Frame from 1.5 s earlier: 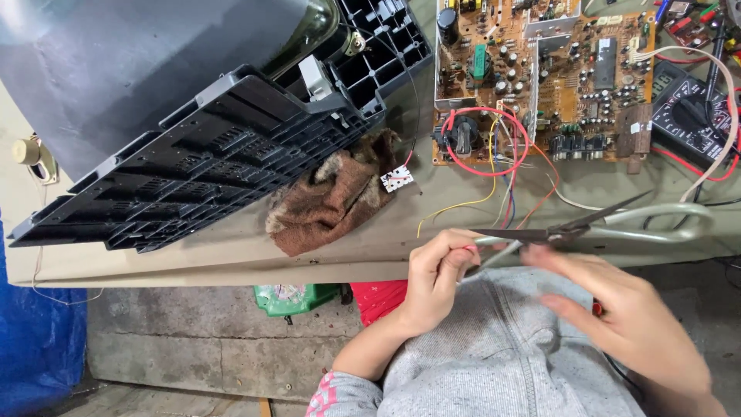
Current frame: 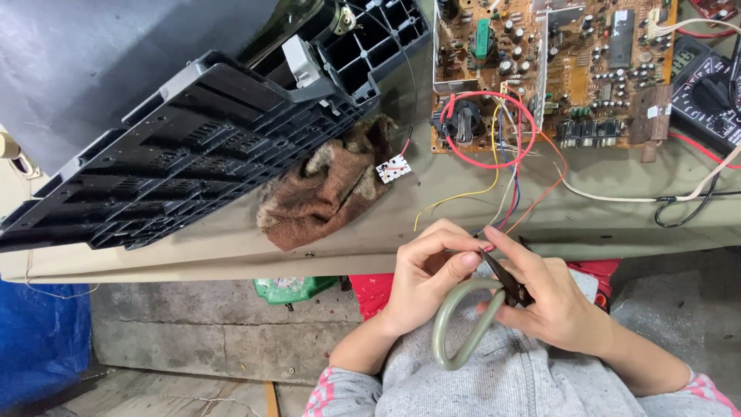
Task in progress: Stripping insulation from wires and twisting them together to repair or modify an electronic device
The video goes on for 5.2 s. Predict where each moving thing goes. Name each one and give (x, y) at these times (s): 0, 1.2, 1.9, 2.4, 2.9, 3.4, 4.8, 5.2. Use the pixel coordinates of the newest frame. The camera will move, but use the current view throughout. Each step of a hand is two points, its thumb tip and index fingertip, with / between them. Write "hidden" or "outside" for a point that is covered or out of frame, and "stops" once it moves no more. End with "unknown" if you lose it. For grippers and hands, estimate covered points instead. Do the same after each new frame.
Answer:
large scissors with gray-green handles: (509, 290) (498, 312) (499, 305) (496, 306) (511, 304) (516, 302) (505, 308) (515, 314)
left hand: (476, 257)/(484, 248) (480, 292)/(469, 289) (480, 289)/(471, 283) (482, 281)/(472, 278) (479, 271)/(486, 253) (481, 273)/(487, 253) (486, 288)/(480, 278) (484, 292)/(484, 276)
right hand: (484, 309)/(490, 229) (463, 330)/(485, 265) (463, 324)/(487, 258) (469, 321)/(480, 255) (477, 327)/(492, 235) (479, 323)/(491, 236) (470, 325)/(488, 254) (481, 341)/(481, 251)

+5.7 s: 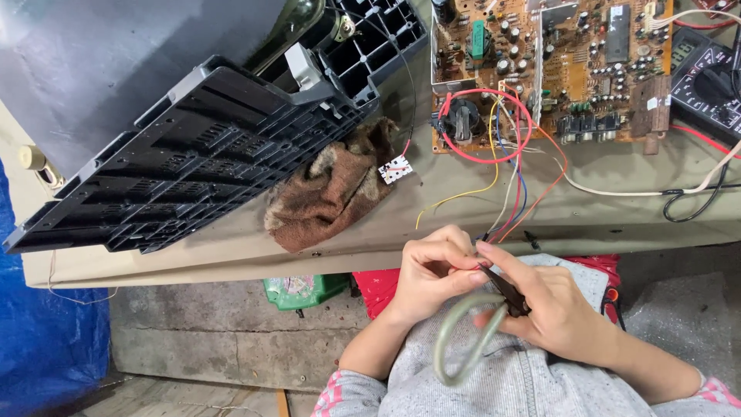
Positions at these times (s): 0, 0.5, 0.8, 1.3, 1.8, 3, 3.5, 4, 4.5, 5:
large scissors with gray-green handles: (512, 301) (510, 301) (514, 301) (511, 283) (524, 299) (546, 232) (600, 157) (567, 182) (605, 192) (558, 279)
thin red wire: (484, 249) (481, 247) (485, 243) (487, 247) (489, 246) (485, 219) (516, 243) (490, 253) (544, 252) (501, 246)
left hand: (485, 279)/(480, 267) (483, 276)/(475, 269) (481, 274)/(478, 262) (487, 260)/(485, 247) (480, 264)/(493, 249) (434, 245)/(445, 256) (477, 230)/(490, 242) (450, 251)/(462, 265) (518, 318)/(536, 318) (493, 258)/(484, 249)
right hand: (477, 325)/(484, 247) (476, 321)/(481, 246) (480, 325)/(473, 244) (480, 299)/(495, 228) (489, 323)/(495, 227) (519, 245)/(568, 178) (617, 202)/outside (569, 215)/(607, 169) (601, 216)/(583, 186) (530, 279)/(544, 281)

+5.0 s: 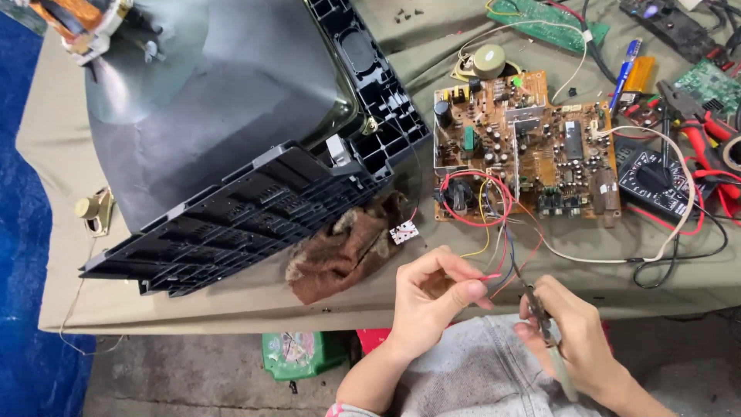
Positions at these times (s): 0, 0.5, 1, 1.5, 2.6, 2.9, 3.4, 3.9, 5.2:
large scissors with gray-green handles: (541, 319) (527, 316) (533, 321) (535, 316) (540, 332) (533, 310) (549, 303) (550, 318) (549, 319)
thin red wire: (489, 277) (490, 296) (495, 303) (493, 307) (485, 264) (501, 260) (508, 284) (510, 314) (518, 303)
left hand: (483, 286)/(476, 279) (492, 299)/(486, 293) (493, 304)/(494, 300) (486, 308)/(490, 301) (487, 301)/(492, 288) (490, 270)/(497, 265) (493, 285)/(499, 280) (493, 309)/(501, 307) (506, 305)/(508, 296)
right hand: (518, 318)/(530, 322) (503, 327)/(518, 313) (510, 327)/(536, 308) (508, 333)/(547, 298) (515, 346)/(525, 325) (534, 334)/(542, 355) (515, 334)/(558, 290) (528, 336)/(565, 294) (519, 346)/(554, 304)

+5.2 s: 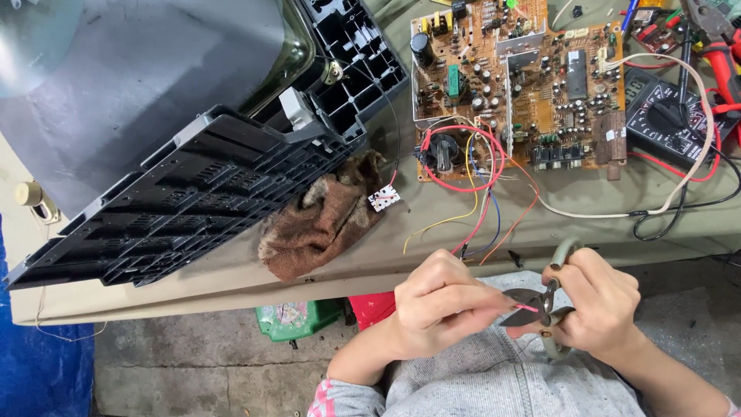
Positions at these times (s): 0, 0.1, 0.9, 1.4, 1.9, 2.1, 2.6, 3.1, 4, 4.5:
large scissors with gray-green handles: (548, 302) (548, 300) (555, 290) (550, 300) (537, 296) (538, 297) (541, 296) (537, 297) (537, 296) (530, 304)
thin red wire: (515, 303) (516, 301) (513, 306) (510, 311) (502, 298) (501, 299) (504, 295) (505, 300) (501, 305) (471, 243)
left hand: (500, 304)/(503, 295) (500, 301)/(503, 292) (479, 288)/(497, 289) (494, 306)/(503, 302) (490, 295)/(491, 289) (488, 295)/(490, 290) (481, 291)/(489, 290) (491, 301)/(492, 298) (475, 294)/(488, 298) (473, 290)/(478, 275)
right hand: (513, 336)/(553, 282) (511, 333)/(556, 282) (534, 281)/(566, 254) (536, 302)/(563, 274) (502, 339)/(543, 275) (509, 330)/(544, 279) (503, 334)/(552, 282) (506, 344)/(541, 280) (504, 340)/(551, 279) (519, 345)/(510, 296)

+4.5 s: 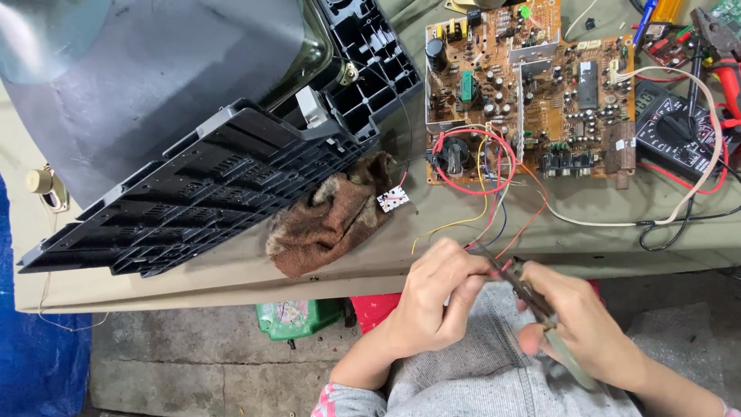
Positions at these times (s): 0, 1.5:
left hand: (485, 285)/(489, 272) (452, 264)/(478, 273)
right hand: (526, 343)/(516, 297) (543, 330)/(518, 325)

